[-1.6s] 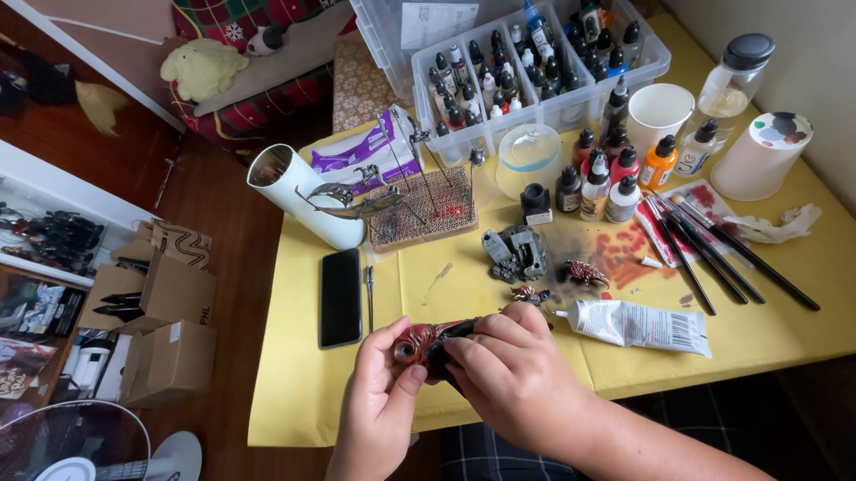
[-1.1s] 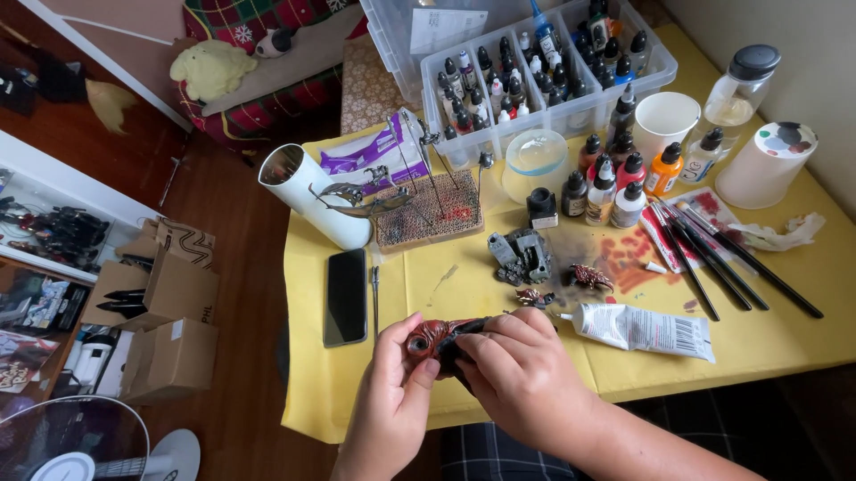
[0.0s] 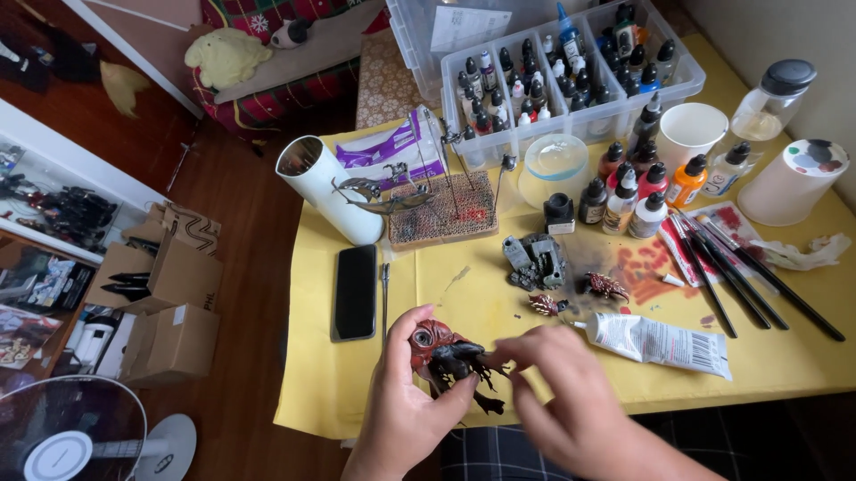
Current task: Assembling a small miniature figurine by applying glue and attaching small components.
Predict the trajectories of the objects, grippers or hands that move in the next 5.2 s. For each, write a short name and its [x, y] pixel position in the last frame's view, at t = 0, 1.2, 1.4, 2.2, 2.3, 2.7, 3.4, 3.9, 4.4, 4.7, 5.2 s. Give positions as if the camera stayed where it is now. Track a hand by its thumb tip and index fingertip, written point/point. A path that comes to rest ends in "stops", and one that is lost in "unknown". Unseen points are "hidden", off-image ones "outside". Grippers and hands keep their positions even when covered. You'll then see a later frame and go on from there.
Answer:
red and black caped figurine body: [448, 355] [470, 368] [464, 371] [455, 413] [449, 417] [477, 408] [480, 359] [487, 356] [485, 359] [486, 358] [486, 348]
left hand: [472, 378]/[432, 311] [503, 411]/[456, 311] [496, 404]/[457, 327] [476, 471]/[429, 387] [472, 478]/[421, 395] [504, 452]/[472, 361] [506, 398]/[461, 314] [511, 391]/[468, 311] [509, 396]/[472, 313] [507, 394]/[473, 314] [502, 376]/[474, 304]
right hand: [519, 373]/[497, 352] [492, 375]/[495, 365] [489, 386]/[485, 365] [510, 446]/[489, 396] [513, 457]/[491, 404] [501, 420]/[494, 396] [499, 379]/[500, 367] [507, 380]/[507, 366] [505, 381]/[513, 376] [504, 381]/[513, 376] [506, 372]/[512, 379]

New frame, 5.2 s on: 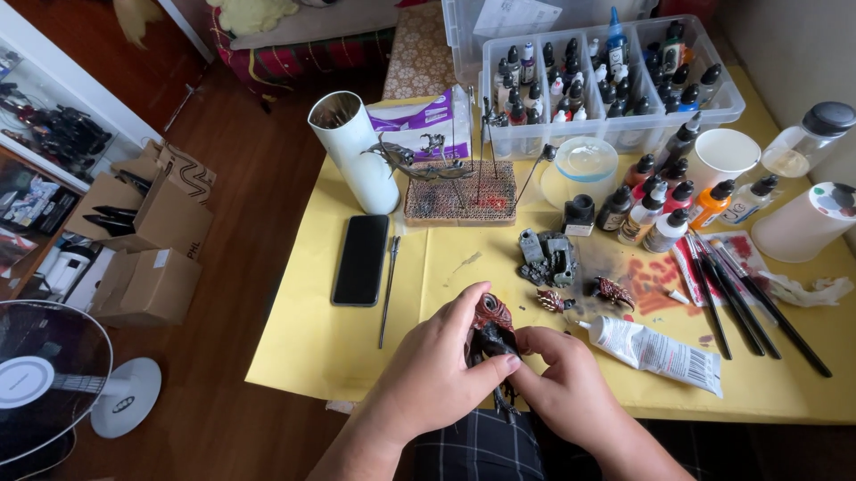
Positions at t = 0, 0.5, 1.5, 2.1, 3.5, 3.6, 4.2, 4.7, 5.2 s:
red and black caped figurine body: [494, 331] [495, 334] [489, 337] [489, 335] [467, 333] [464, 332] [477, 332] stops
left hand: [512, 359]/[491, 286] [513, 362]/[498, 293] [472, 330]/[488, 295] [480, 349]/[485, 299] [484, 358]/[470, 288] [480, 355]/[465, 286] [499, 361]/[476, 282] [495, 360]/[481, 293] [495, 360]/[481, 293]
right hand: [506, 359]/[511, 366] [507, 354]/[511, 363] [506, 351]/[524, 375] [501, 360]/[525, 375] [497, 364]/[487, 370] [511, 344]/[493, 351] [499, 362]/[499, 368] stops

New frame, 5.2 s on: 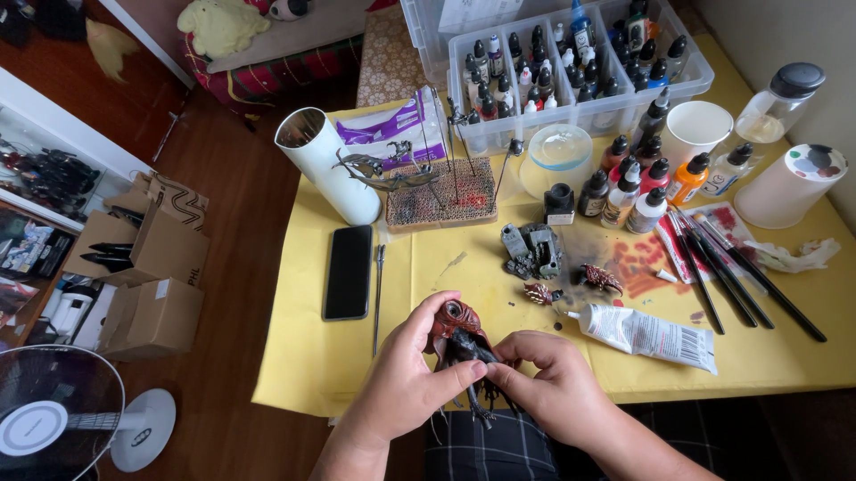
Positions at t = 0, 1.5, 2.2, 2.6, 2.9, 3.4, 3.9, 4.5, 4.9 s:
red and black caped figurine body: [461, 339] [462, 339] [463, 338] [462, 339] [457, 329] [447, 306] stops
left hand: [482, 364]/[463, 297] [480, 363]/[461, 296] [480, 362]/[461, 296] [480, 362]/[461, 296] [473, 349]/[459, 286] [461, 327]/[449, 262] [463, 336]/[441, 262] [458, 323]/[445, 263] [457, 324]/[446, 263]
right hand: [487, 366]/[495, 374] [482, 366]/[494, 375] [482, 366]/[493, 373] [481, 366]/[492, 373] [480, 356]/[489, 363] [484, 327]/[482, 334] stops

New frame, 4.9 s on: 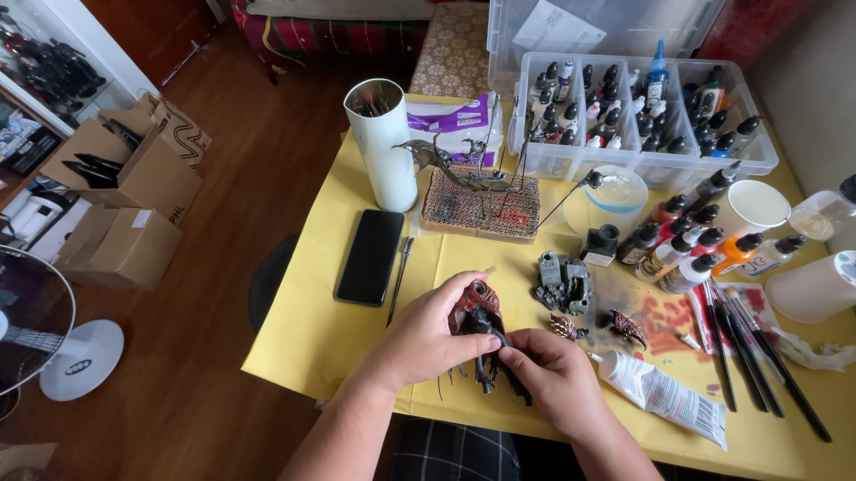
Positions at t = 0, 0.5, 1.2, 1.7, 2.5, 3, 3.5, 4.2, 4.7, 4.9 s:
small dark silver figurine head: [593, 178] [593, 178] [593, 178] [593, 178] [593, 178] [593, 178] [589, 165] [620, 285] [582, 347] [572, 349]
thin metal alligator clip stick: [563, 202] [563, 202] [563, 202] [563, 202] [563, 202] [554, 210] [558, 198] [594, 388] [553, 405] [552, 405]
left hand: [494, 340]/[489, 274] [493, 341]/[491, 275] [494, 341]/[492, 274] [493, 341]/[493, 274] [499, 326]/[492, 274] [539, 274]/[530, 246] [545, 256]/[531, 266] [566, 317]/[575, 277] [556, 347]/[569, 324] [546, 349]/[561, 330]
right hand: [502, 351]/[499, 356] [501, 352]/[499, 355] [502, 352]/[496, 352] [502, 353]/[496, 351] [596, 280]/[599, 251] [549, 210]/[544, 211] [551, 203]/[548, 213] [589, 390]/[577, 394] [557, 427]/[538, 427] [557, 425]/[535, 422]

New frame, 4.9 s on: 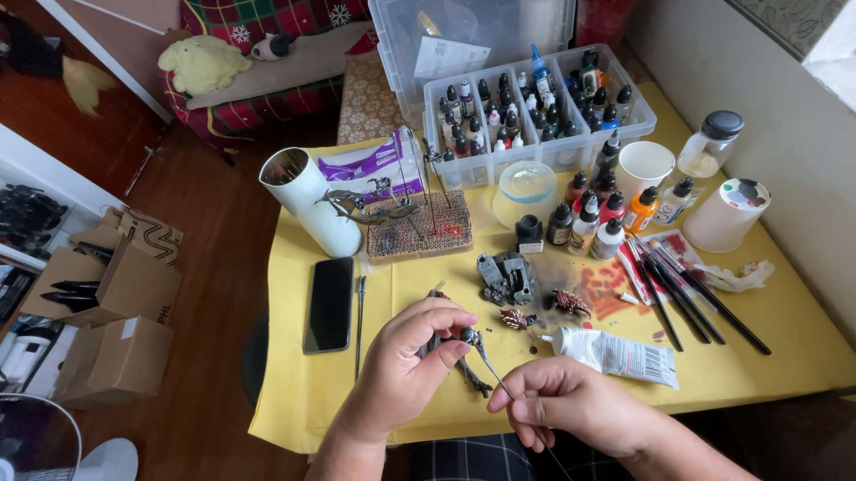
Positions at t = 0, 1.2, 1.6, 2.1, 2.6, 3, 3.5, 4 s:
small dark silver figurine head: [469, 335] [447, 351] [382, 340] [328, 390] [285, 412] [349, 379] [508, 337] [545, 329]
thin metal alligator clip stick: [507, 391] [487, 376] [584, 257] [413, 299] [357, 319] [393, 316] stops
left hand: [466, 342]/[474, 321] [449, 355]/[458, 342] [389, 348]/[388, 325] [356, 391]/[346, 374] [318, 413]/[319, 389] [372, 385]/[384, 360] [494, 354]/[508, 338] [517, 353]/[527, 337]
right hand: [510, 408]/[493, 411] [485, 376]/[479, 398] [574, 260]/[573, 256] [404, 288]/[402, 280] [343, 290]/[352, 265] [427, 354]/[419, 329] [513, 372]/[511, 327] [531, 363]/[523, 335]

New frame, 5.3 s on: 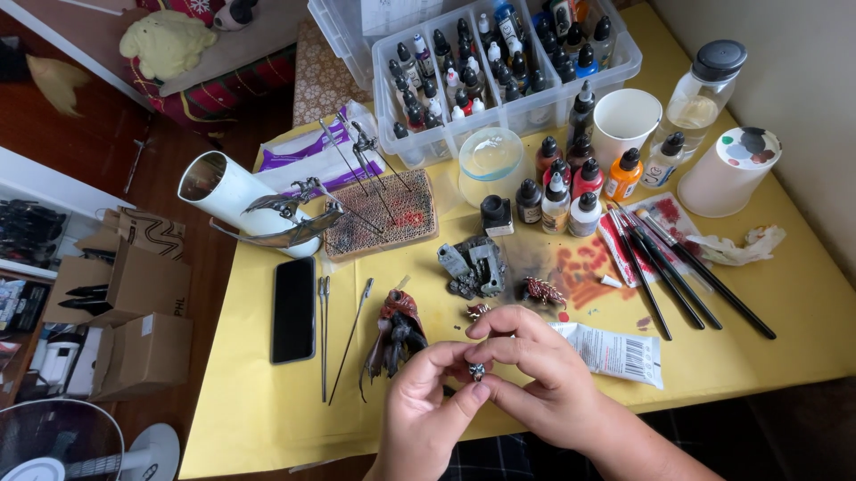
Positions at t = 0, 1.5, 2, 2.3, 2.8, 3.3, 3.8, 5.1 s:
small dark silver figurine head: [476, 370] [384, 325] [384, 332] [384, 331] [384, 330] [387, 328] [447, 313] [448, 314]
silver-white glue tube: [611, 353] [611, 353] [611, 353] [611, 353] [611, 353] [611, 353] [611, 353] [565, 345]
left hand: [487, 383]/[481, 353] [393, 338]/[386, 312] [396, 345]/[387, 321] [394, 345]/[383, 318] [393, 343]/[382, 318] [393, 341]/[387, 318] [450, 326]/[448, 311] [394, 318]/[397, 306]
right hand: [478, 379]/[472, 360] [442, 402]/[441, 385] [441, 405]/[441, 390] [441, 406]/[440, 389] [441, 405]/[440, 388] [441, 405]/[441, 389] [454, 425]/[450, 409] [568, 369]/[569, 317]

